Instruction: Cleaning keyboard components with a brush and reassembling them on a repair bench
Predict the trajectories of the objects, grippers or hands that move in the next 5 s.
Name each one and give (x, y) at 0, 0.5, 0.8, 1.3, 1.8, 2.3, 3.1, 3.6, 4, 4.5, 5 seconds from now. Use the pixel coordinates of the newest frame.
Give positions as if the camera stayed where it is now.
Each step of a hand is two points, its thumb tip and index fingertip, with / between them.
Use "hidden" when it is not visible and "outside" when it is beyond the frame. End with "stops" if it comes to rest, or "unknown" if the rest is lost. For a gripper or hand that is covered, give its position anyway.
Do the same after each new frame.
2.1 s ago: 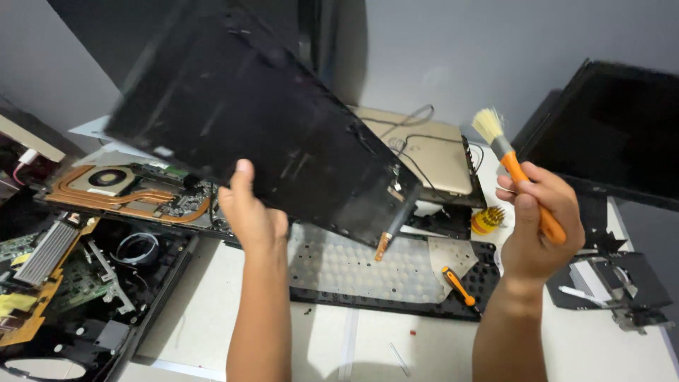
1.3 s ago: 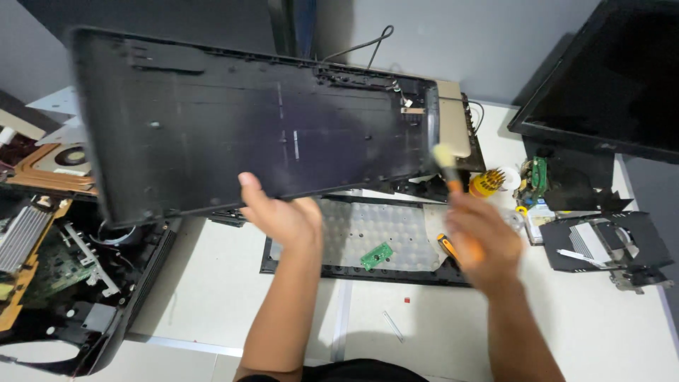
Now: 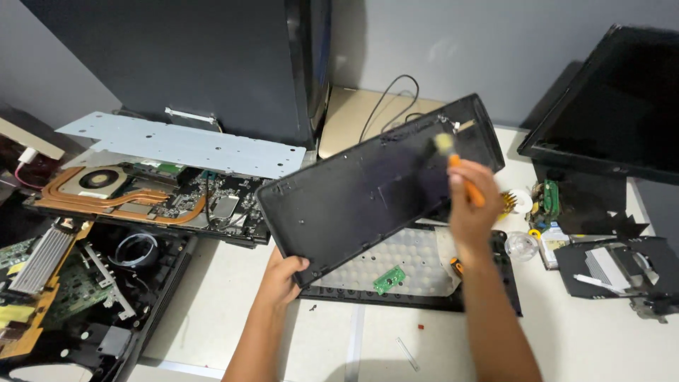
black keyboard bottom case: (377, 189) (384, 187) (382, 185) (376, 181) (367, 176) (369, 174) (370, 171) (362, 177) (329, 187) (320, 188) (317, 185)
orange-handled brush: (458, 170) (441, 165) (324, 256) (381, 211) (462, 175) (458, 184) (470, 182) (473, 182) (428, 192) (483, 171) (475, 166)
left hand: (308, 265)/(306, 230) (310, 271)/(307, 235) (308, 267)/(305, 258) (303, 267)/(302, 234) (300, 264)/(298, 234) (301, 260)/(301, 234) (299, 254)/(295, 239) (295, 261)/(296, 234) (263, 269)/(263, 230) (250, 278)/(241, 219) (243, 270)/(237, 223)
right hand: (455, 173)/(450, 172) (434, 170)/(433, 168) (331, 269)/(322, 265) (377, 224)/(374, 227) (454, 186)/(450, 178) (456, 193)/(449, 188) (468, 191)/(462, 181) (478, 186)/(483, 182) (424, 203)/(421, 201) (486, 174)/(490, 169) (474, 175)/(473, 169)

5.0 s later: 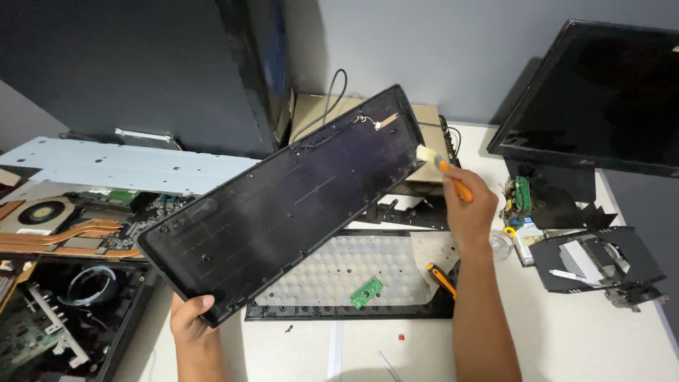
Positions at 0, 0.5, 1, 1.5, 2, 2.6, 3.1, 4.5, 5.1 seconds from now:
black keyboard bottom case: (286, 202) (289, 202) (288, 204) (291, 203) (299, 204) (304, 200) (314, 189) (317, 202) (310, 200)
orange-handled brush: (447, 172) (431, 173) (389, 187) (293, 226) (371, 169) (295, 200) (231, 311) (406, 202) (343, 256)
left hand: (210, 300)/(201, 249) (211, 298)/(204, 249) (211, 297)/(205, 251) (211, 299)/(209, 254) (221, 301)/(213, 246) (227, 294)/(212, 243) (233, 292)/(220, 254) (202, 285)/(218, 246) (201, 284)/(213, 252)
right hand: (446, 180)/(445, 174) (425, 184)/(421, 180) (391, 200)/(388, 200) (293, 246)/(281, 242) (367, 180)/(350, 182) (288, 217)/(274, 224) (232, 318)/(222, 322) (402, 196)/(401, 195) (347, 262)/(343, 272)

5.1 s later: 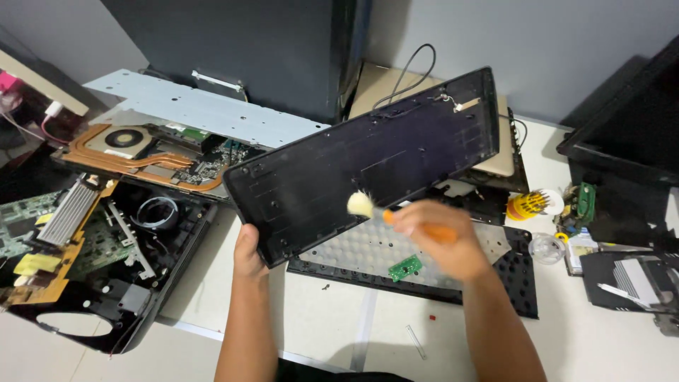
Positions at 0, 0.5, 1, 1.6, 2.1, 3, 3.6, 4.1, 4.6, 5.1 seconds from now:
black keyboard bottom case: (363, 168) (360, 163) (356, 174) (351, 169) (351, 174) (353, 171) (352, 175) (353, 175) (334, 164) (340, 160)
orange-handled brush: (401, 220) (396, 173) (456, 148) (377, 173) (565, 129) (524, 105) (532, 109) (522, 116) (545, 139) (525, 145)
left hand: (253, 227)/(265, 200) (272, 232)/(269, 194) (269, 235)/(268, 195) (266, 234)/(264, 196) (265, 230)/(261, 198) (267, 229)/(262, 200) (266, 234)/(262, 200) (267, 231)/(263, 199) (231, 192)/(219, 169) (223, 135)/(220, 107)
right hand: (403, 226)/(399, 234) (400, 190)/(394, 194) (470, 145)/(453, 142) (394, 187)/(385, 185) (580, 138)/(576, 129) (530, 119)/(532, 115) (529, 120)/(525, 116) (535, 120)/(532, 116) (565, 133)/(558, 135) (539, 144)/(531, 137)

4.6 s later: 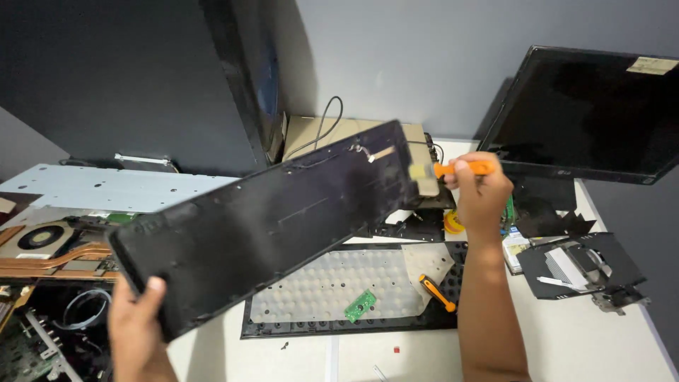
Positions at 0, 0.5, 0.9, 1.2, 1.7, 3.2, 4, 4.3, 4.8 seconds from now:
black keyboard bottom case: (271, 225) (276, 220) (275, 220) (269, 215) (268, 213) (282, 215) stops
orange-handled brush: (450, 170) (433, 178) (434, 222) (427, 208) (437, 225) (419, 238) (425, 234) (430, 230) (424, 213)
left hand: (160, 279)/(147, 257) (144, 222)/(139, 195) (140, 224)/(121, 200) (134, 223)/(115, 204) (132, 228)/(108, 209) (149, 220)/(128, 203) (152, 219)/(132, 204) stops
right hand: (463, 162)/(459, 164) (444, 176)/(437, 171) (440, 205)/(439, 212) (431, 208)/(428, 207) (443, 221)/(444, 208) (418, 239)/(416, 232) (422, 230)/(427, 229) (426, 227)/(432, 226) (422, 226)/(421, 223)

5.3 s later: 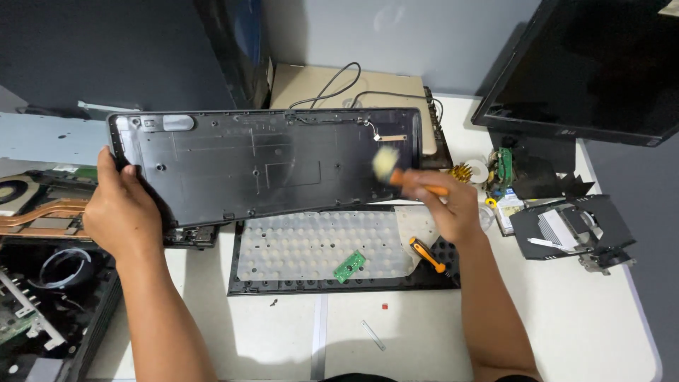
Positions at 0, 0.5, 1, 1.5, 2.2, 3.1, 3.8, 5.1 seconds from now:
black keyboard bottom case: (267, 164) (267, 164) (269, 164) (278, 166) (291, 163) (282, 164) (287, 168) (274, 169)
orange-handled brush: (410, 179) (441, 184) (406, 191) (361, 193) (138, 153) (420, 185) (319, 171) (457, 115)
left hand: (125, 170)/(104, 151) (126, 169)/(105, 150) (125, 169)/(104, 150) (132, 169)/(109, 153) (131, 170)/(108, 150) (125, 172)/(117, 158) stops
right hand: (420, 189)/(413, 182) (435, 183)/(437, 183) (412, 190)/(407, 187) (372, 199)/(370, 195) (158, 185)/(148, 183) (408, 188)/(412, 181) (332, 194)/(330, 193) (452, 143)/(439, 141)

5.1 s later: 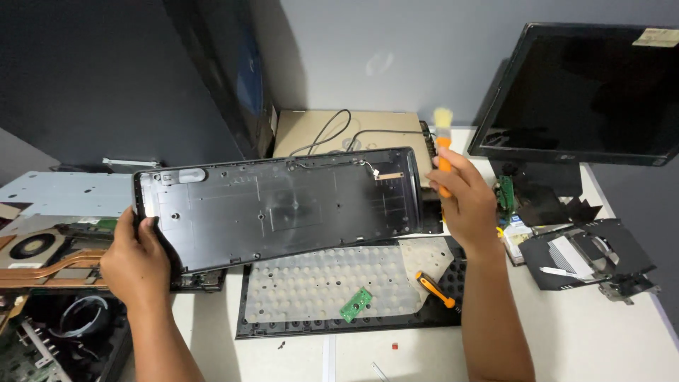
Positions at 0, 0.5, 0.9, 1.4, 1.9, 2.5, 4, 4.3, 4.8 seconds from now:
orange-handled brush: (443, 153) (381, 209) (322, 203) (396, 186) (343, 216) (232, 212) (400, 232) (354, 242) (389, 234)
right hand: (442, 178)/(429, 178) (393, 236)/(384, 221) (337, 253)/(328, 254) (412, 221)/(401, 219) (354, 235)/(354, 241) (241, 253)/(240, 245) (401, 224)/(398, 220) (366, 241)/(364, 237) (389, 234)/(384, 236)

